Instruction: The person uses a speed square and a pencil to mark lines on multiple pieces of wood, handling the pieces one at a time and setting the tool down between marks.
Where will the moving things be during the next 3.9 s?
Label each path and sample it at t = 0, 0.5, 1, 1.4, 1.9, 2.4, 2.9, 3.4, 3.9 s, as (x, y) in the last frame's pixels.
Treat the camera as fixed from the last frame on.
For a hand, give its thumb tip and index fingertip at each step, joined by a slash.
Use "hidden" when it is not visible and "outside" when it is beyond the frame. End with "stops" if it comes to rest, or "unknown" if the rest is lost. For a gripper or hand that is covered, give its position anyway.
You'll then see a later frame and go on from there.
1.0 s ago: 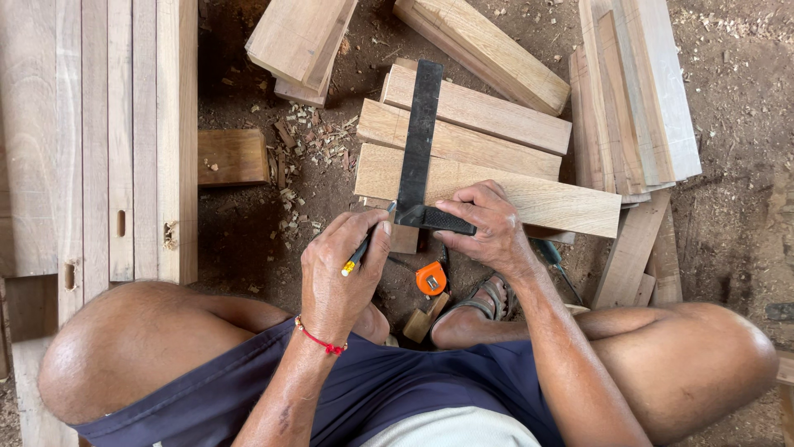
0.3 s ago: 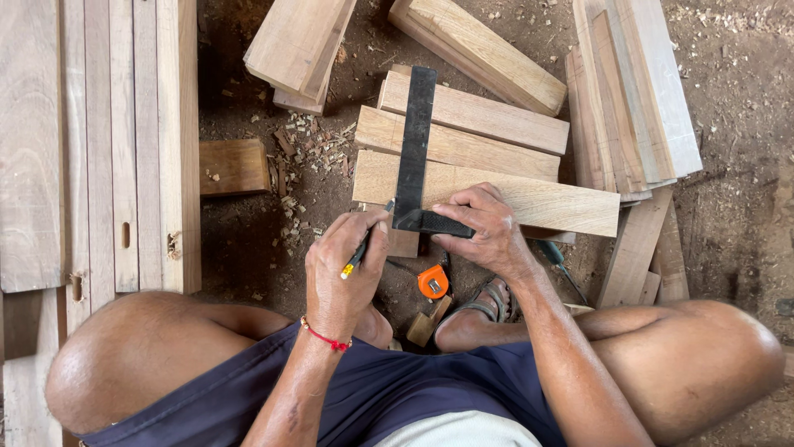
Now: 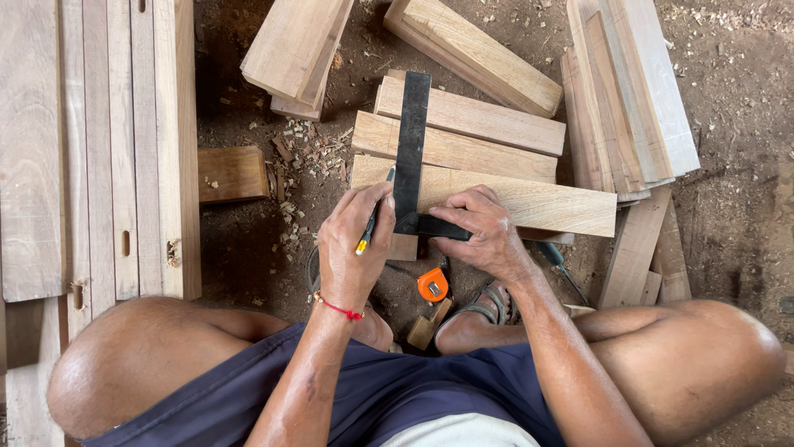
black metal try square: (408, 175) (405, 174) (368, 271) (393, 261) (390, 268) stops
dark pencil with yellow end: (373, 215) (358, 249) (363, 237) (428, 251) (708, 233) (604, 224) (675, 247) (663, 244) (657, 226)
long light wooden plank: (483, 196) (483, 196) (483, 196) (483, 196) (483, 196) (481, 191) (512, 184) (507, 189) (509, 193)
left hand: (388, 200)/(387, 185) (375, 231)/(377, 227) (386, 231)/(375, 241) (449, 253)/(439, 223) (396, 154)/(371, 126) (383, 158)/(353, 153) (387, 138)/(362, 130) (376, 171)/(368, 140) (392, 187)/(382, 142)
right hand: (435, 246)/(434, 212) (432, 247)/(432, 212) (423, 303)/(408, 285) (436, 285)/(448, 269) (679, 204)/(670, 198) (604, 214)/(602, 212) (662, 213)/(655, 217) (631, 229)/(658, 217) (644, 203)/(653, 196)

